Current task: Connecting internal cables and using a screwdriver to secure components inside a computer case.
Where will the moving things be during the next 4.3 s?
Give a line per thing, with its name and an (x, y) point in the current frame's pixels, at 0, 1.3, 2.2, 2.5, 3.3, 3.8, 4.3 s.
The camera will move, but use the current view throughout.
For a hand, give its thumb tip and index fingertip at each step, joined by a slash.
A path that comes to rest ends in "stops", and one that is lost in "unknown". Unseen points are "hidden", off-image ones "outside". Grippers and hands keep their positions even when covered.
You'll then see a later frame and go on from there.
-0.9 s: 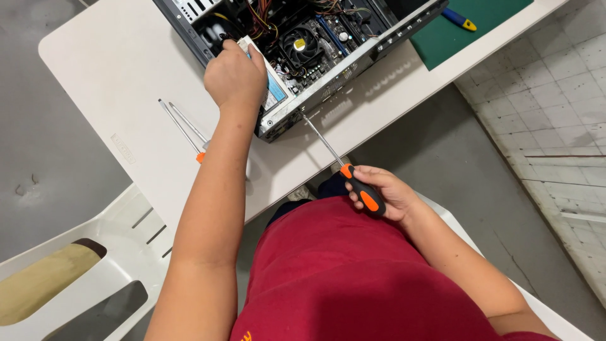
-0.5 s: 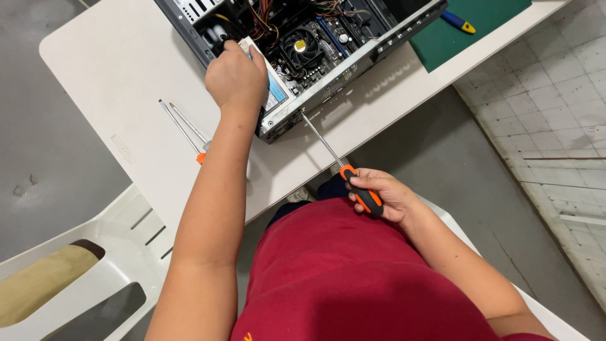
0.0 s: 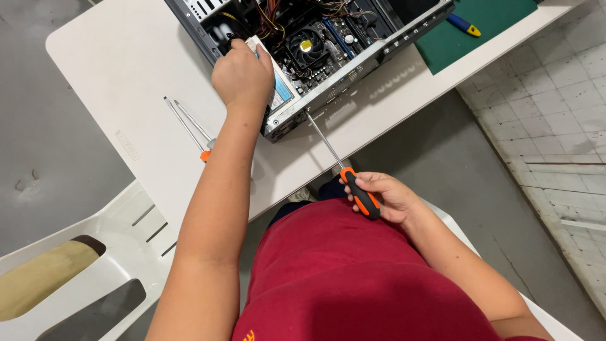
screwdriver with orange and black handle: (346, 170) (348, 168) (340, 189) (318, 195) (312, 198) (316, 197) (323, 191)
left hand: (257, 47)/(244, 60) (256, 48)/(243, 60) (249, 126)/(260, 105) (241, 163)/(241, 124) (238, 168)/(242, 127) (246, 168)/(250, 127) (238, 150)/(251, 122)
right hand: (357, 183)/(344, 181) (349, 177)/(348, 173) (351, 186)/(338, 201) (325, 200)/(320, 208) (317, 203)/(316, 210) (322, 198)/(320, 206) (331, 197)/(328, 201)

